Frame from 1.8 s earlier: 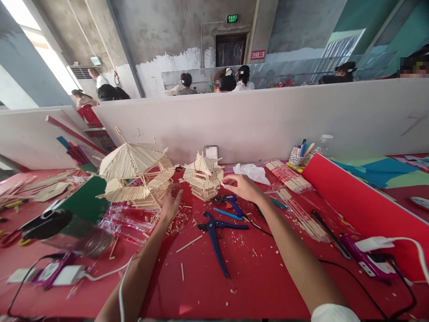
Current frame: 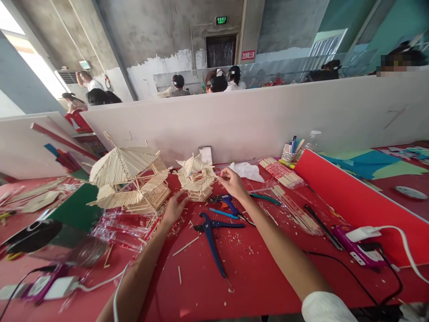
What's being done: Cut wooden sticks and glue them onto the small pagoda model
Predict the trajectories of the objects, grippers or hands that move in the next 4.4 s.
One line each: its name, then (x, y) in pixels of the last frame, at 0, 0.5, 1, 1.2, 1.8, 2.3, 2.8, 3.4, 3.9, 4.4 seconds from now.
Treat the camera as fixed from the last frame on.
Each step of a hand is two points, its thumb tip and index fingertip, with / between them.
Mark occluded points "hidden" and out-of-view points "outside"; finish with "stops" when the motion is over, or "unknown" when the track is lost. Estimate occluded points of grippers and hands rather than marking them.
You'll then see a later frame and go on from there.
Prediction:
left hand: (189, 197)/(188, 192) (189, 197)/(189, 192) (188, 199)/(191, 192) (187, 199)/(191, 193) (192, 203)/(196, 194) (195, 206)/(198, 193) (192, 204)/(196, 193) stops
right hand: (216, 177)/(219, 178) (216, 181)/(211, 175) (209, 187)/(209, 172) (208, 190)/(209, 172) (214, 184)/(211, 175) (215, 182)/(213, 174) (217, 179)/(213, 172) (215, 185)/(209, 187) unknown

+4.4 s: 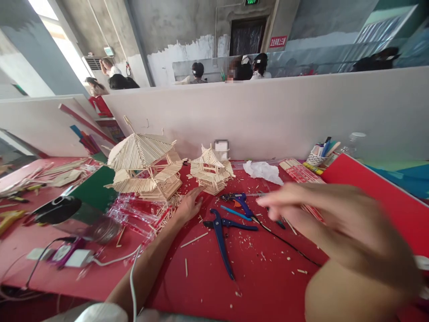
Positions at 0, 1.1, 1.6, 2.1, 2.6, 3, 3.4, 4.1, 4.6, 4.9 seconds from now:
left hand: (200, 198)/(206, 187) (200, 198)/(205, 187) (200, 198)/(205, 187) (198, 197)/(203, 186) (198, 204)/(202, 205) (183, 201)/(190, 202) (177, 203)/(186, 198) (169, 204)/(184, 200) (197, 217)/(204, 218) (200, 234)/(197, 232)

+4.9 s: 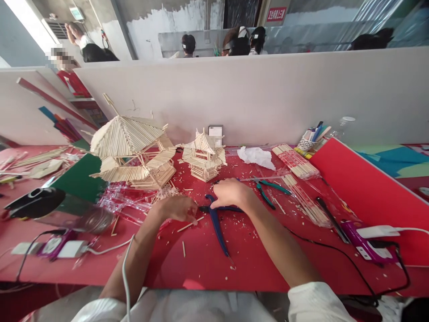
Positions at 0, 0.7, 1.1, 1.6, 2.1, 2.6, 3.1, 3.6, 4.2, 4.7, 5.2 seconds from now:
dark blue pipe cutter: (216, 215) (217, 216) (225, 207) (217, 197) (214, 197) (214, 197) (213, 198) (212, 198) (213, 199) (212, 199) (221, 202)
thin wooden stick: (190, 224) (190, 202) (191, 199) (192, 193) (192, 195) (192, 194) (192, 195) hidden hidden hidden (207, 211)
left hand: (196, 219)/(193, 217) (180, 205)/(190, 202) (182, 195)/(194, 185) (194, 192)/(201, 180) (193, 194)/(204, 180) (193, 192)/(203, 181) (193, 194)/(204, 184) (192, 194)/(202, 183) (193, 194)/(205, 186) (191, 194)/(203, 189) (196, 192)/(202, 191)
right hand: (212, 207)/(218, 200) (211, 231)/(218, 208) (226, 215)/(227, 202) (219, 202)/(215, 192) (212, 198)/(208, 196) (211, 198)/(217, 202) (211, 200)/(214, 202) (211, 200)/(212, 200) (211, 200)/(218, 203) (209, 200)/(216, 203) (222, 204)/(231, 208)

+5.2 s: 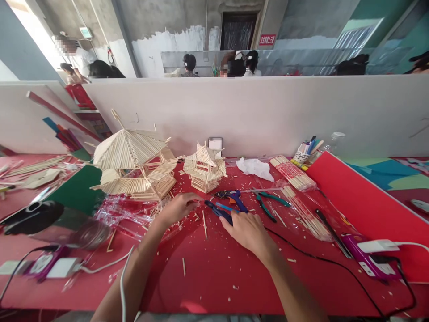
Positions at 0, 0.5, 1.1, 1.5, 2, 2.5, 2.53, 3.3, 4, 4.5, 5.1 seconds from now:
dark blue pipe cutter: (222, 215) (220, 228) stops
blue hot glue gun: (232, 195) (232, 195) (232, 195) (239, 192) (241, 192) (240, 192) (241, 192) (240, 189) (246, 184) (243, 192) (246, 189)
left hand: (197, 204)/(204, 203) (202, 202)/(204, 204) (201, 200)/(205, 200) (200, 198)/(205, 199) (202, 189)/(208, 181) (203, 187)/(209, 182) (203, 186)/(209, 182) (205, 182)/(208, 185) (197, 196)/(199, 202) (202, 198)/(203, 202) (200, 198)/(206, 197)
right hand: (223, 217)/(233, 221) (217, 229)/(229, 222) (234, 198)/(244, 201) (239, 194)/(242, 202) (243, 192)/(240, 196) (242, 192)/(239, 196) (242, 192)/(240, 197) (242, 191)/(240, 193) (244, 189)/(243, 195) (237, 195)/(241, 207) (242, 190)/(241, 203)

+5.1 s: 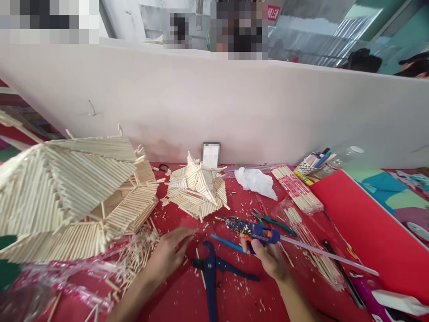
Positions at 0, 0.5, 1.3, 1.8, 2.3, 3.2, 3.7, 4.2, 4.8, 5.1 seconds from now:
blue hot glue gun: (253, 231) (233, 210) (233, 211) (233, 211) (237, 212) (240, 212) (244, 214) (251, 213) (244, 214) (238, 216)
tiny wooden stick piece: (199, 231) (190, 233) (190, 231) (191, 229) (194, 223) (200, 221) (200, 221) (200, 220) hidden hidden
left hand: (189, 238)/(198, 234) (188, 236)/(191, 235) (188, 234)/(190, 232) (188, 233)/(190, 228) (192, 226)/(193, 223) (197, 224)/(200, 220) (198, 224)/(201, 219) (196, 224)/(199, 220) (187, 224)/(192, 221) (179, 231)/(185, 229)
right hand: (250, 237)/(246, 249) (229, 216)/(233, 222) (229, 216)/(235, 226) (228, 216)/(234, 223) (231, 218)/(234, 224) (235, 219)/(232, 222) (239, 221)/(235, 224) (247, 225)/(252, 224) (248, 228)/(250, 226) (241, 231)/(249, 235)

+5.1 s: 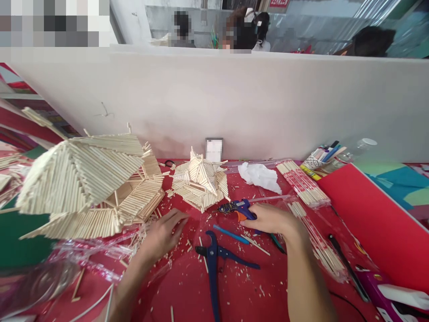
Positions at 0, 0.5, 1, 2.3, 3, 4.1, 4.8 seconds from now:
dark blue pipe cutter: (214, 259) (214, 259) (214, 259) (214, 259) (214, 259) (210, 257) (242, 237)
blue hot glue gun: (239, 207) (233, 209) stops
thin wooden stick: (204, 255) (204, 255) (204, 255) (187, 241) (188, 228) (200, 228) (199, 229)
left hand: (183, 220)/(190, 219) (180, 233)/(188, 234) (197, 241)/(200, 244) (177, 227)/(183, 233) (188, 226)/(188, 214) (203, 221)/(199, 212) (204, 217)/(199, 210)
right hand: (243, 222)/(251, 226) (239, 224)/(240, 222) (224, 237)/(228, 234) (190, 261)/(196, 261) (189, 252)/(199, 264) (211, 275)/(210, 235) (244, 247)/(226, 225)

